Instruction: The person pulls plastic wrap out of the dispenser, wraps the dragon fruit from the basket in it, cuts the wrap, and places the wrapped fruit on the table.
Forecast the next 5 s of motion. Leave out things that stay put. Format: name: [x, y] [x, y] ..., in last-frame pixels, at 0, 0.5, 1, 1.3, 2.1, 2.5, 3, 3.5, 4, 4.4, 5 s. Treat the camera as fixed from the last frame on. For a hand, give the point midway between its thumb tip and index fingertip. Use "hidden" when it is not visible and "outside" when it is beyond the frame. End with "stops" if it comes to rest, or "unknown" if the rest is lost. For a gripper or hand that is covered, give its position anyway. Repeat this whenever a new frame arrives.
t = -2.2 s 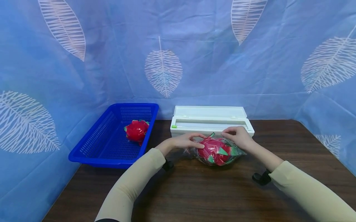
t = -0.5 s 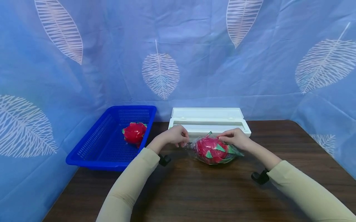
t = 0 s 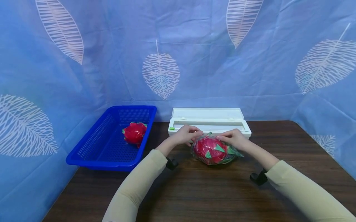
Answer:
left hand: [207, 135] [207, 135] [206, 130] [206, 130] [205, 138] [205, 141] [200, 138] [201, 151] [199, 150] [199, 149] [204, 150]
right hand: [221, 138] [221, 134] [218, 135] [220, 135] [222, 143] [222, 149] [222, 149] [221, 149] [222, 149] [223, 148] [241, 156]

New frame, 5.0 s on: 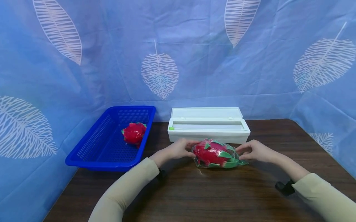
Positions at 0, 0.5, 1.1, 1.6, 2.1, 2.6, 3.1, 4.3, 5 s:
plastic-wrapped dragon fruit: [215, 154] [216, 154] [216, 154] [216, 154] [213, 154] [210, 153] [213, 152] [279, 140] [284, 136]
left hand: [203, 149] [204, 150] [207, 147] [202, 142] [190, 151] [189, 155] [190, 153] [199, 145] [198, 145]
right hand: [241, 155] [240, 148] [235, 147] [226, 139] [217, 151] [213, 152] [217, 150] [286, 138] [292, 133]

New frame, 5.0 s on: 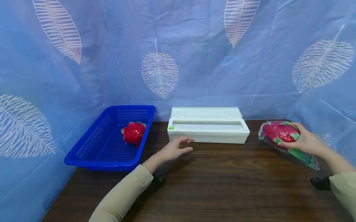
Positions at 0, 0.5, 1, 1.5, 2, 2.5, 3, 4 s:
left hand: [198, 144] [197, 144] [203, 137] [194, 124] [189, 124] [186, 124] [187, 125] [185, 121]
right hand: [291, 133] [286, 134] [285, 134] [261, 122] [240, 123] [237, 125] [238, 123] [239, 118]

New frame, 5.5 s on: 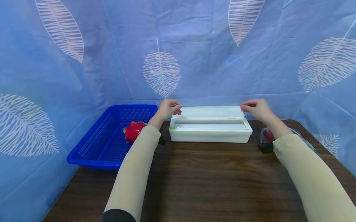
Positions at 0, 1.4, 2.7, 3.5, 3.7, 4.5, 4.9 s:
clear plastic wrap sheet: [211, 117] [212, 108] [212, 100] [212, 94] [213, 92] [213, 87] [214, 85]
left hand: [186, 107] [184, 90] [183, 73] [181, 61] [181, 58] [179, 47] [179, 43]
right hand: [244, 106] [251, 86] [256, 66] [261, 53] [263, 50] [269, 38] [272, 34]

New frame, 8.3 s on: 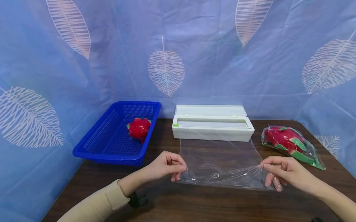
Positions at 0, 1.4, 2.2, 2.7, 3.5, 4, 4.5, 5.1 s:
clear plastic wrap sheet: [219, 161] [218, 176] stops
left hand: [190, 171] [181, 215] [177, 174] [155, 130] [143, 119] [147, 126] [143, 126] [142, 127]
right hand: [267, 169] [276, 220] [252, 182] [253, 189] stops

